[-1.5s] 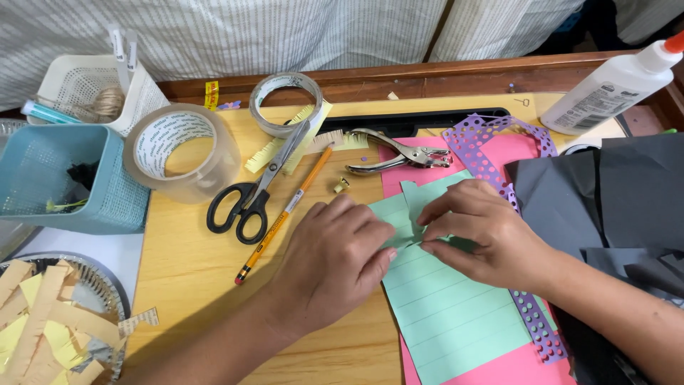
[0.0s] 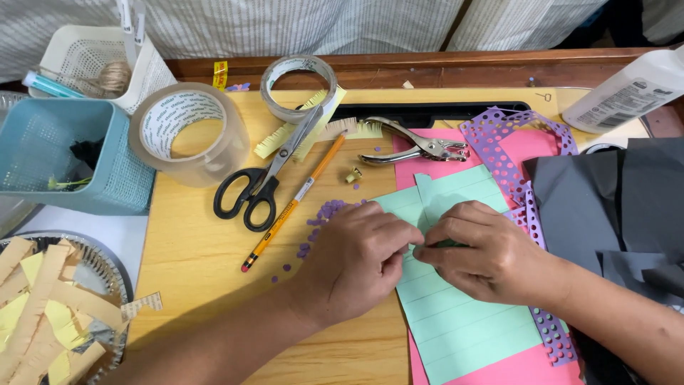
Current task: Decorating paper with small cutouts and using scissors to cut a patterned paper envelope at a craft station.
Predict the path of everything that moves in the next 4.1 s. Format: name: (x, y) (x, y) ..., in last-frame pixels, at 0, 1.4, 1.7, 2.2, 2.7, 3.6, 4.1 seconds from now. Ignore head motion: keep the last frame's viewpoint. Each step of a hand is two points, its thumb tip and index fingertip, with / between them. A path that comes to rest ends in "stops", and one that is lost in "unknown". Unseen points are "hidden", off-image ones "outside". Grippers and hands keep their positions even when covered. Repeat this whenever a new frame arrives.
small green paper strip: (413, 248) hidden hidden hidden hidden (414, 259) (420, 273)
left hand: (392, 247)/(415, 243) (398, 252)/(417, 253) (385, 254)/(413, 257) (380, 251)/(388, 261) (392, 265)/(377, 278) (397, 249)/(384, 261) (413, 267)/(403, 269)
right hand: (435, 254)/(420, 255) (431, 252)/(423, 257) (433, 255)/(423, 265) (435, 253)/(410, 260) (430, 263)/(419, 262) (427, 266)/(423, 255) (429, 277)/(429, 269)

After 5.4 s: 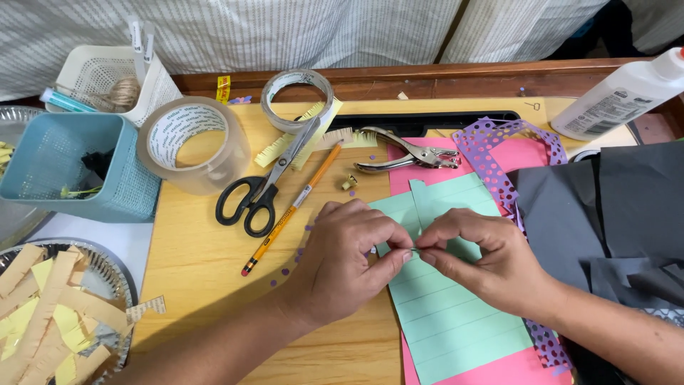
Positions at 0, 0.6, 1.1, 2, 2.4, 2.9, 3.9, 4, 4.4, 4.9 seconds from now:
small green paper strip: (415, 250) (417, 261) (418, 275) (419, 269) (420, 268) (420, 267) (418, 265) (416, 262) stops
left hand: (406, 253)/(404, 254) (408, 258)/(411, 261) (404, 273)/(412, 276) (415, 268)/(414, 269) (413, 266)/(416, 269) (415, 268)/(414, 267) (421, 278)/(412, 261) (419, 268)/(404, 263) (409, 261)/(407, 264) (409, 258)/(408, 262)
right hand: (424, 255)/(421, 247) (423, 258)/(416, 264) (424, 271)/(423, 280) (426, 268)/(425, 276) (425, 266)/(427, 279) (425, 267)/(427, 279) (427, 264)/(427, 274) (426, 264)/(425, 274) (426, 262)/(420, 272) (425, 261)/(417, 269)

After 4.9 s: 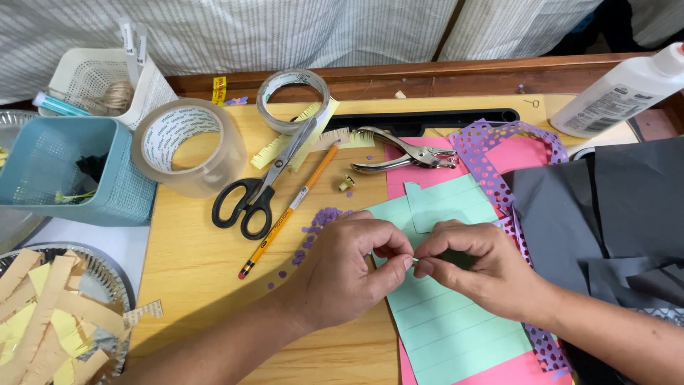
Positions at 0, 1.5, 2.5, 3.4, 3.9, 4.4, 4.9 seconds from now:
small green paper strip: (415, 259) (420, 258) (415, 230) (418, 233) (412, 241) (414, 241) (420, 250)
left hand: (407, 260)/(407, 265) (405, 256)/(401, 260) (390, 239)/(396, 237) (389, 232)/(391, 231) (398, 240)/(402, 233) (405, 245)/(406, 244) (409, 255)/(408, 257)
right hand: (424, 263)/(416, 271) (426, 251)/(419, 266) (440, 234)/(426, 226) (433, 247)/(425, 227) (432, 255)/(422, 239) (434, 260)/(421, 242) (434, 263)/(423, 245)

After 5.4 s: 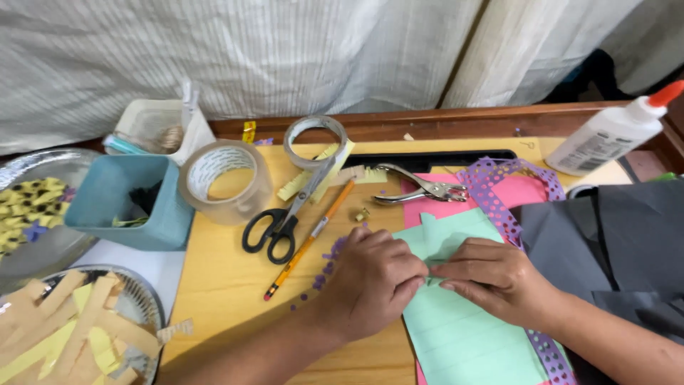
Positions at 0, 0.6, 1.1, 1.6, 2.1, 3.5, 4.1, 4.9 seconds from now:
small green paper strip: (431, 274) (429, 271) (429, 269) (427, 269) (425, 267) (429, 266) (431, 257) (467, 232)
left hand: (424, 279)/(421, 280) (418, 269)/(418, 275) (417, 273)/(418, 275) (412, 273)/(414, 269) (412, 271)/(411, 268) (419, 272)/(418, 267) (414, 253)/(415, 254) (450, 241)/(455, 237)
right hand: (445, 287)/(430, 270) (446, 291)/(432, 268) (448, 281)/(439, 266) (441, 271)/(435, 268) (445, 273)/(438, 264) (444, 265)/(438, 258) (450, 265)/(433, 254) (482, 233)/(473, 221)

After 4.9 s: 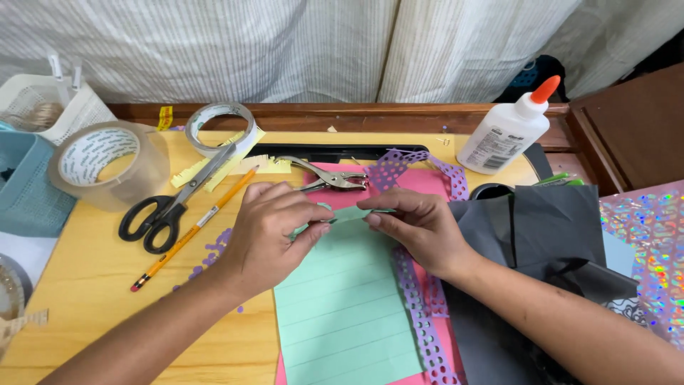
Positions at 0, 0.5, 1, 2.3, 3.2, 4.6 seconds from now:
small green paper strip: (348, 216) (351, 220) (331, 239) (338, 232) (343, 229) (340, 262)
left hand: (327, 224)/(331, 220) (326, 222)/(331, 219) (317, 228)/(317, 230) (308, 224)/(301, 233) (322, 216)/(319, 224) (327, 236)/(323, 235)
right hand: (367, 218)/(360, 206) (372, 235)/(366, 210) (359, 260)/(352, 242) (371, 268)/(365, 226) (366, 248)/(354, 239) (452, 46)/(456, 25)

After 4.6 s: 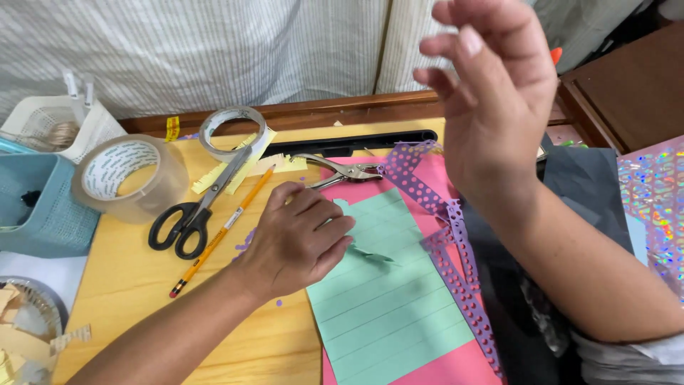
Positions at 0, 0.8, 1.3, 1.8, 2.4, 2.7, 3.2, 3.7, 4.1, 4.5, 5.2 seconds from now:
small green paper strip: (366, 253) (330, 253) (306, 252) stops
black lace-patterned envelope piece: (545, 312) (348, 194) (287, 145) (275, 141) (316, 120) (322, 122) (301, 148) (284, 130) (284, 118) (288, 136) (281, 115)
left hand: (349, 231)/(345, 229) (344, 212)/(351, 203) (264, 164)/(279, 157) (253, 147)/(260, 138) (258, 155)/(255, 149) (262, 159)/(256, 156) (233, 152)/(238, 155) (202, 152)/(194, 108) (241, 150)/(213, 105) (215, 136)/(229, 135) (202, 146)/(216, 130)

